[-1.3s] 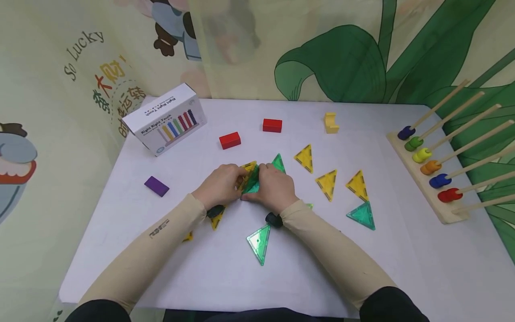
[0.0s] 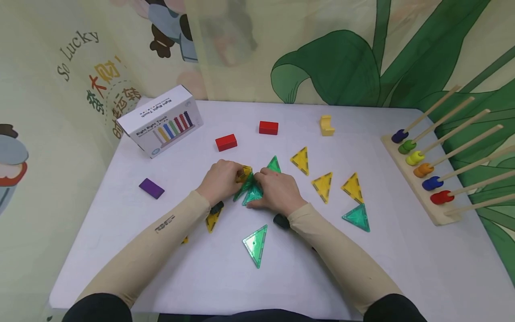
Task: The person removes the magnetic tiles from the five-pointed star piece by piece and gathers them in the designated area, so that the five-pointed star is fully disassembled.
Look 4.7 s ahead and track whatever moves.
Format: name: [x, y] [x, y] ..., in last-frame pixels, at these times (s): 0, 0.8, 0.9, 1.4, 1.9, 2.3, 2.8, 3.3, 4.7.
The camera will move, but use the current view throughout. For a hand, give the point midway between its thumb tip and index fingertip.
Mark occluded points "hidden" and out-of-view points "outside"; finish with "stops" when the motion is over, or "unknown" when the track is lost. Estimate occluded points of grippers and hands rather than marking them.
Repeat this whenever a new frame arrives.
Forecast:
green triangular magnetic tile: [244, 187] [250, 181] [251, 181] [248, 178] [243, 182] [241, 184] [231, 183] [207, 181] hidden
green triangular magnetic tile: [253, 194] [253, 194] [254, 193] [257, 192] [268, 191] [260, 194] [262, 192] [264, 205] [264, 210]
left hand: [243, 180] [247, 187] [248, 186] [243, 185] [241, 185] [240, 186] [227, 185] [204, 179] [241, 171]
right hand: [250, 193] [250, 194] [251, 194] [254, 192] [265, 196] [253, 192] [259, 192] [262, 205] [249, 175]

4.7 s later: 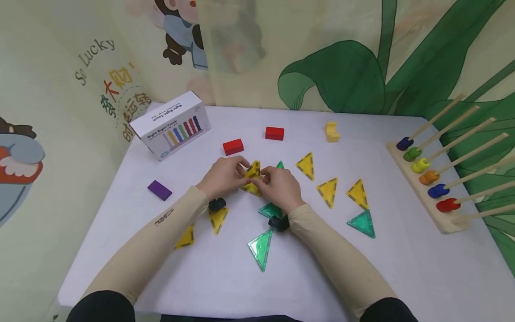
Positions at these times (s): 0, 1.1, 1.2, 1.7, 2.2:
yellow triangular magnetic tile: [248, 173] [234, 183] [233, 184] [229, 179] [228, 172]
yellow triangular magnetic tile: [252, 188] [252, 188] [252, 188] [252, 188] [230, 190]
left hand: [247, 175] [236, 193] [235, 193] [233, 190] [231, 185]
right hand: [255, 178] [257, 171] [257, 171] [244, 186] [245, 193]

